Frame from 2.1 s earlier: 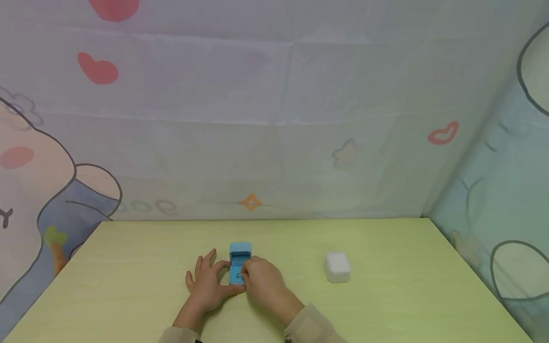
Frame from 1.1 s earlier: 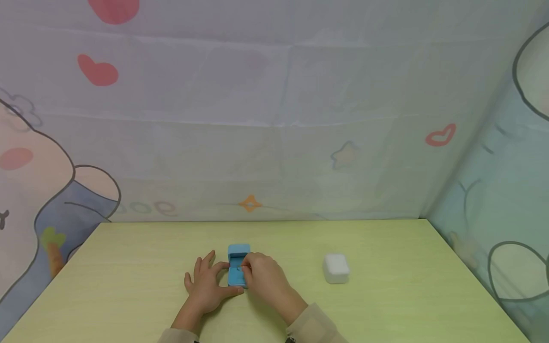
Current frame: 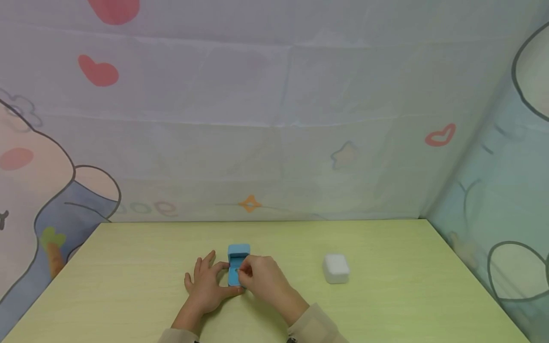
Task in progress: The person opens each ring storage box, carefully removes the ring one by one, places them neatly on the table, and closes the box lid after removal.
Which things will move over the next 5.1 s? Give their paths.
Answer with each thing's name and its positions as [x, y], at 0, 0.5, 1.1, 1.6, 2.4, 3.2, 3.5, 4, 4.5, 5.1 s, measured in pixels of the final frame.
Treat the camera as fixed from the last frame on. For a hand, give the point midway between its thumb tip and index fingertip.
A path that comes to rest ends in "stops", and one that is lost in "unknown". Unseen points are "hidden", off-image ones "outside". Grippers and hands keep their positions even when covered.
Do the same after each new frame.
thin metal ring: [238, 271] [237, 273] [236, 277] [236, 280] [238, 283] [241, 289] [241, 292] [239, 298] [239, 301] [239, 305]
right hand: [242, 267] [240, 270] [241, 274] [240, 276] [241, 279] [242, 284] [243, 286] [240, 289] [240, 292] [242, 296]

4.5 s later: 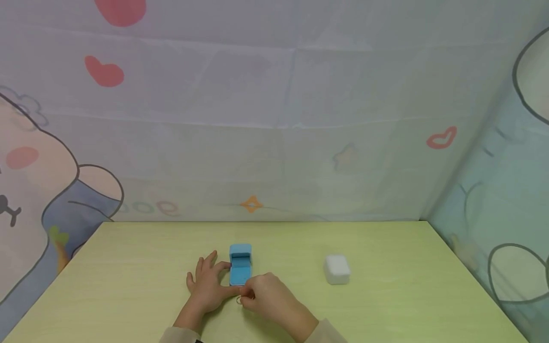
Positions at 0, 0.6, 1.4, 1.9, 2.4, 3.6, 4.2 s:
thin metal ring: [240, 300] [241, 305] [242, 313] [243, 315] [244, 319] stops
right hand: [241, 291] [243, 296] [242, 304] [243, 307] [245, 310] stops

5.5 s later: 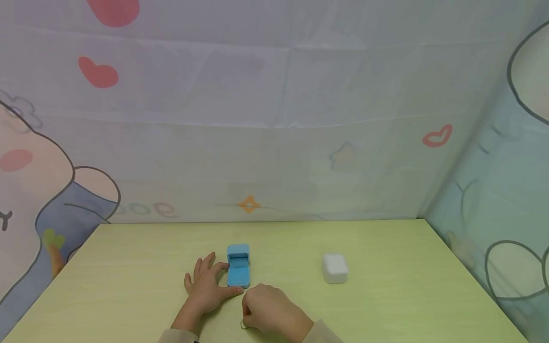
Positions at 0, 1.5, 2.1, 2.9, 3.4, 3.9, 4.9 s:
right hand: [245, 315] [239, 305] [238, 298] [238, 295] [238, 294] [238, 294] [240, 277]

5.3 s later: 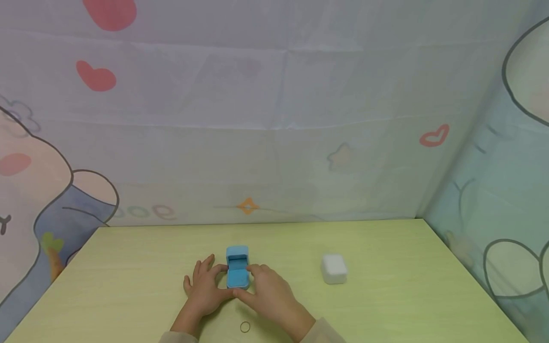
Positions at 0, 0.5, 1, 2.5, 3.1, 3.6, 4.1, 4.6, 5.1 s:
right hand: [240, 273] [241, 269] [241, 267] [241, 263] [245, 257] [244, 256] [245, 249] stops

